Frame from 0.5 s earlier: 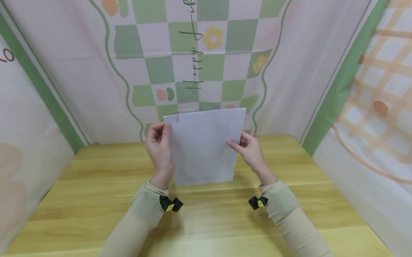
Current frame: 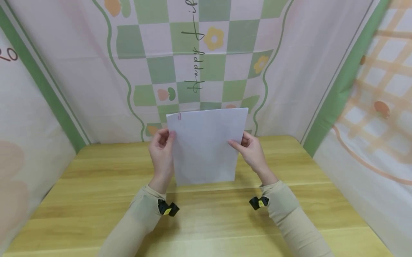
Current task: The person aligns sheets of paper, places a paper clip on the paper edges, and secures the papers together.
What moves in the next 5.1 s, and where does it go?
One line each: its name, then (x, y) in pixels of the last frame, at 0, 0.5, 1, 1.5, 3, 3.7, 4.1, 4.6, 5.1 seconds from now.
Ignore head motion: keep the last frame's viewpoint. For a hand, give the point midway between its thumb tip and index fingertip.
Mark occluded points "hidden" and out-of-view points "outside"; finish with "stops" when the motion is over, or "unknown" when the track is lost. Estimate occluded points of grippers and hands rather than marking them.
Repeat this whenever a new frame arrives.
stack of white paper with a red clip: (206, 146) (207, 145) (206, 144) (205, 146) (206, 163) (206, 168) (204, 170) stops
left hand: (182, 130) (185, 140) (188, 146) (186, 146) (189, 157) (188, 162) (187, 162) (187, 165) (186, 167)
right hand: (239, 137) (239, 136) (237, 144) (236, 144) (236, 153) (235, 156) (233, 157) (232, 159) (235, 160)

